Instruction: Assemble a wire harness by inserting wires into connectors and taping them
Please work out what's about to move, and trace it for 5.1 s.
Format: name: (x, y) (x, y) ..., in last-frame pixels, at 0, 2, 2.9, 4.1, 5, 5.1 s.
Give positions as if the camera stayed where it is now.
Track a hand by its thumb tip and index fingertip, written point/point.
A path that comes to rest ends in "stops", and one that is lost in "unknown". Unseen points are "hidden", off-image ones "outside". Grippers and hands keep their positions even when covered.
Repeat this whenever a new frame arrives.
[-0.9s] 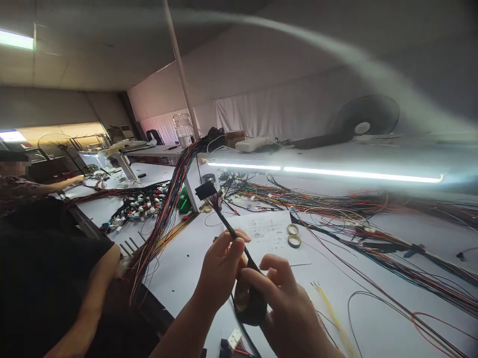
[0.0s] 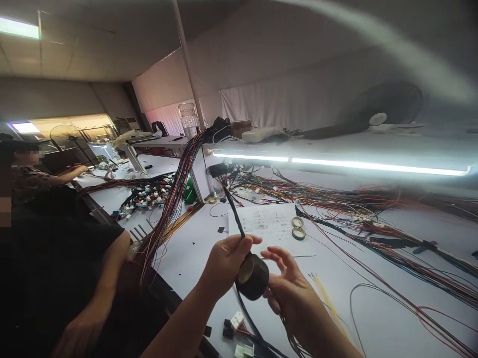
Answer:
black tape roll: (252, 276) (245, 287) (254, 285) (286, 260) (258, 303) (259, 304)
wire harness with taped branches: (246, 254) (256, 281) (263, 280) (269, 262) (261, 289) (263, 291)
left hand: (251, 240)/(258, 241) (244, 253)/(252, 261) (251, 253)/(261, 260) (232, 224)/(241, 232) (247, 257)/(254, 259) (248, 255)/(255, 259)
right hand: (264, 280)/(262, 254) (298, 334)/(279, 302) (257, 282)/(253, 275) (281, 263)/(274, 272) (268, 301)/(264, 309) (273, 295)/(267, 297)

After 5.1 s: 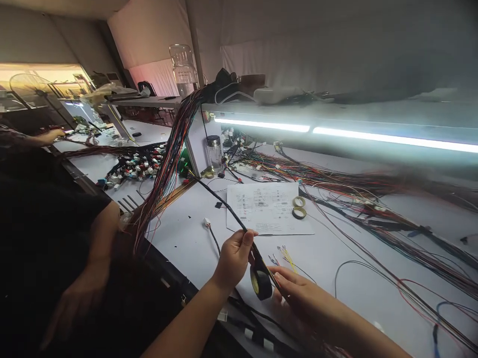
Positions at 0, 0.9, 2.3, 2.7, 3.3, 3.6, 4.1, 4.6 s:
black tape roll: (261, 281) (283, 254) (249, 272) (280, 261) (253, 266) (247, 270) (245, 267) (274, 256)
wire harness with taped branches: (264, 268) (263, 259) (258, 251) (262, 252) (266, 272) (264, 272) stops
left hand: (252, 233)/(257, 237) (253, 236)/(257, 242) (259, 225)/(262, 240) (256, 227)/(261, 234) (257, 244)/(264, 250) (251, 242)/(255, 248) (248, 240)/(252, 246) (242, 241)/(246, 243)
right hand: (275, 272)/(266, 272) (291, 264)/(274, 255) (270, 267)/(255, 255) (278, 256)/(274, 247) (262, 265)/(258, 274) (255, 264)/(257, 281) (263, 281)/(253, 251) (269, 260)/(265, 255)

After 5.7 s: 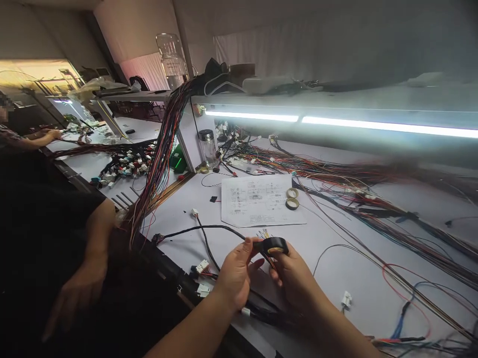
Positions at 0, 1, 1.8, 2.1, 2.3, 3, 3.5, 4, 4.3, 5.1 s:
black tape roll: (275, 247) (281, 256) (267, 272) (265, 277) (290, 271) (272, 275) (295, 261) (286, 276) (279, 269) (273, 273)
wire harness with taped branches: (266, 262) (276, 272) (282, 273) (277, 268) (274, 281) (279, 285) (287, 285) (308, 290) (303, 289) (289, 283)
left hand: (246, 237)/(255, 238) (252, 240)/(261, 243) (270, 250)/(273, 250) (267, 246)/(271, 249) (263, 246)/(268, 250) (273, 242)/(274, 245) (278, 253)/(283, 256) (292, 268)/(302, 268) (284, 257)/(288, 260) (277, 253)/(279, 253)
right hand: (272, 248)/(270, 247) (279, 266)/(271, 256) (292, 286)/(275, 256) (279, 273)/(263, 263) (293, 271)/(289, 255) (290, 277)/(277, 263) (292, 265)/(289, 253) (305, 270)/(297, 258) (312, 294)/(299, 296) (289, 281)/(292, 287)

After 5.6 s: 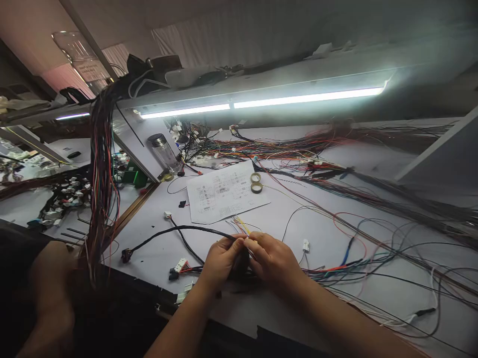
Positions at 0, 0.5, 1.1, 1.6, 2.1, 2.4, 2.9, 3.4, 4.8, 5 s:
black tape roll: (240, 263) (268, 242) (250, 251) (253, 263) (251, 265) (266, 258) (252, 242) (259, 258) (272, 251) (272, 262)
wire harness with taped branches: (253, 266) (259, 264) (261, 260) (259, 260) (262, 260) (255, 266) (275, 264) (266, 263) (268, 271) (265, 275)
left hand: (244, 240)/(249, 237) (245, 255)/(253, 247) (248, 238)/(255, 235) (254, 251)/(258, 250) (255, 242)/(260, 247) (250, 245)/(256, 248) (256, 266)/(271, 273) (263, 249)/(267, 253) (265, 259)/(260, 253) (264, 259)/(260, 256)
right hand: (255, 255)/(241, 245) (273, 240)/(261, 230) (265, 253)/(258, 240) (264, 257)/(259, 256) (266, 259)/(256, 245) (274, 259)/(263, 246) (249, 233)/(246, 236) (271, 262)/(271, 256) (284, 254)/(266, 244) (272, 264)/(265, 260)

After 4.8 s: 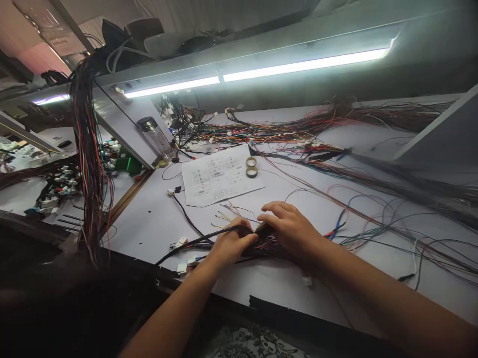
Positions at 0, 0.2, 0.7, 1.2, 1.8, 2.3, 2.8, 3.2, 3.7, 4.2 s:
black tape roll: (264, 231) (264, 240) (273, 238) (321, 202) stops
wire harness with taped branches: (259, 249) (256, 253) (251, 257) (257, 251) (260, 251) (259, 250) (261, 250) (259, 251) (254, 248) (256, 248)
left hand: (256, 237)/(253, 233) (256, 238)/(252, 235) (254, 239)/(246, 236) (186, 227)/(195, 224) (188, 202)/(192, 208) (226, 231)/(223, 232) (250, 241)/(257, 240) (248, 243)/(255, 239) (245, 246)/(251, 246) (247, 238)/(246, 239)
right hand: (276, 233)/(258, 225) (264, 242)/(257, 239) (265, 259)/(262, 269) (277, 242)/(263, 233) (274, 252)/(264, 239) (274, 251)/(264, 236) (272, 246)/(262, 237) (272, 250)/(261, 244) (255, 240)/(254, 245) (258, 235)/(259, 238)

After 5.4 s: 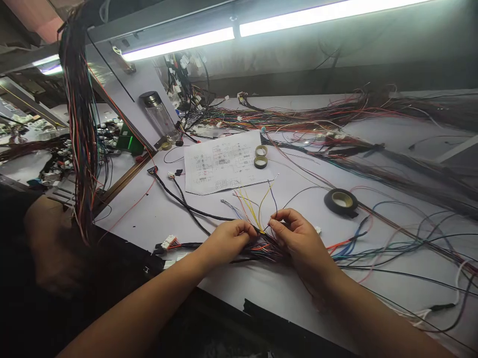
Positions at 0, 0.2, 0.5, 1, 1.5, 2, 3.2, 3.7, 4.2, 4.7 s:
left hand: (250, 237)/(256, 239) (254, 233)/(259, 234) (251, 236)/(256, 234) (247, 238)/(254, 229) (259, 238)/(265, 242) (262, 247)/(263, 250) (244, 228)/(244, 225) (254, 236)/(257, 245) (237, 236)/(241, 242) (219, 203)/(217, 198)
right hand: (271, 220)/(273, 220) (272, 223)/(275, 223) (270, 225)/(272, 223) (267, 228)/(262, 219) (275, 241)/(263, 220) (270, 239)/(263, 223) (270, 233)/(269, 214) (269, 233)/(268, 215) (271, 231)/(272, 220) (269, 233)/(265, 223)

